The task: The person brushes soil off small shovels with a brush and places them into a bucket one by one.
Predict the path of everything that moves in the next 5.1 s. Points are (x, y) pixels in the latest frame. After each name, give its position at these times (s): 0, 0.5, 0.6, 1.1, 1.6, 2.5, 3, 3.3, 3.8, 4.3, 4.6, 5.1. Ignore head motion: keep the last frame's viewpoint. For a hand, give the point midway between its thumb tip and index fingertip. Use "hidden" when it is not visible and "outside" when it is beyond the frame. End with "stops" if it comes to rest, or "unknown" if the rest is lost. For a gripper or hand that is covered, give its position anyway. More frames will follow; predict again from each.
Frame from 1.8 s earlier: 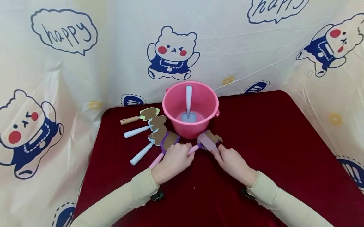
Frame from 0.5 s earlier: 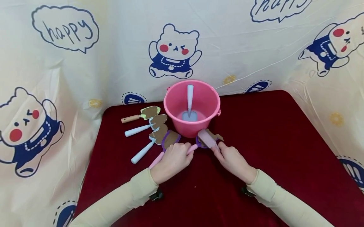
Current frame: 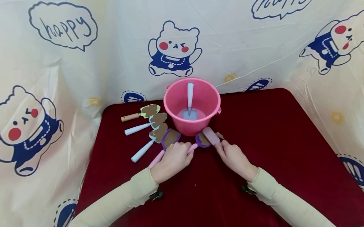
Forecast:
pink scrubbing brush: (213, 139) (210, 142) (212, 140) (208, 142) (212, 142) (208, 144) (210, 141) (212, 140) (207, 144) (207, 143) (214, 139) (207, 144)

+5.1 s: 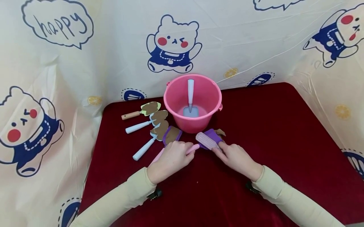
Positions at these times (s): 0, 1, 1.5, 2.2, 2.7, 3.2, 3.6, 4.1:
pink scrubbing brush: (208, 142) (220, 133) (231, 136) (225, 134) (223, 138) (222, 139) (221, 141) (219, 140)
purple shovel with pink handle: (200, 146) (201, 142) (204, 137) (196, 102) (198, 112) (197, 108) (190, 105) (190, 105)
left hand: (186, 152) (184, 151) (183, 145) (178, 105) (189, 106) (188, 100) (186, 110) (174, 129)
right hand: (213, 152) (223, 144) (229, 142) (228, 145) (226, 149) (225, 150) stops

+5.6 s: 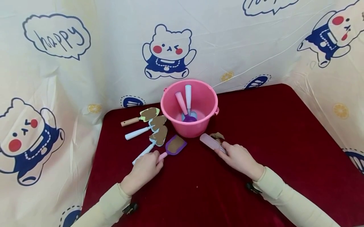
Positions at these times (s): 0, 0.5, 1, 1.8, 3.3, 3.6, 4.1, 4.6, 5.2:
pink scrubbing brush: (212, 143) (204, 147) (201, 150) (205, 146) (199, 150) (203, 145) stops
purple shovel with pink handle: (168, 152) (185, 152) (190, 150) (191, 150) (190, 152) (193, 149) stops
left hand: (153, 162) (169, 162) (176, 159) stops
right hand: (215, 153) (209, 157) (207, 159) (210, 157) (205, 159) (208, 157) stops

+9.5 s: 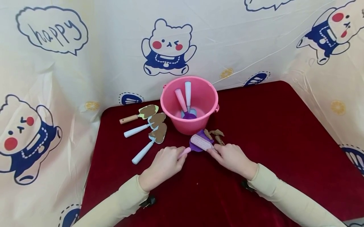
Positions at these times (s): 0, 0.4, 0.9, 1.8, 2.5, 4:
pink scrubbing brush: (203, 144) (208, 141) (213, 137) (220, 135) (217, 143) (216, 149)
purple shovel with pink handle: (192, 148) (191, 149) (193, 147) (192, 147) (194, 145) (200, 145)
left hand: (179, 156) (178, 158) (180, 155) (179, 156) (183, 153) (186, 154)
right hand: (210, 154) (214, 152) (216, 150) (224, 146) (218, 148) (215, 154)

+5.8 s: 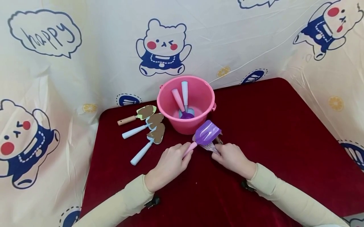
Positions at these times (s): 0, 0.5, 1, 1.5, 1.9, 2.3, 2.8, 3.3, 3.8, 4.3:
pink scrubbing brush: (210, 148) (210, 149) (217, 141) (221, 139) (218, 146) (225, 141) (219, 137) (219, 138) (216, 140) (215, 141)
purple shovel with pink handle: (198, 142) (198, 142) (196, 142) (196, 142) (199, 144) (198, 144) (179, 113) (187, 109) (180, 109) (179, 106)
left hand: (186, 150) (186, 150) (184, 151) (184, 151) (186, 153) (184, 151) (164, 123) (172, 109) (173, 104) (165, 102)
right hand: (214, 154) (213, 155) (218, 150) (220, 146) (216, 151) (221, 148) (221, 149) (220, 149) (218, 151) (217, 151)

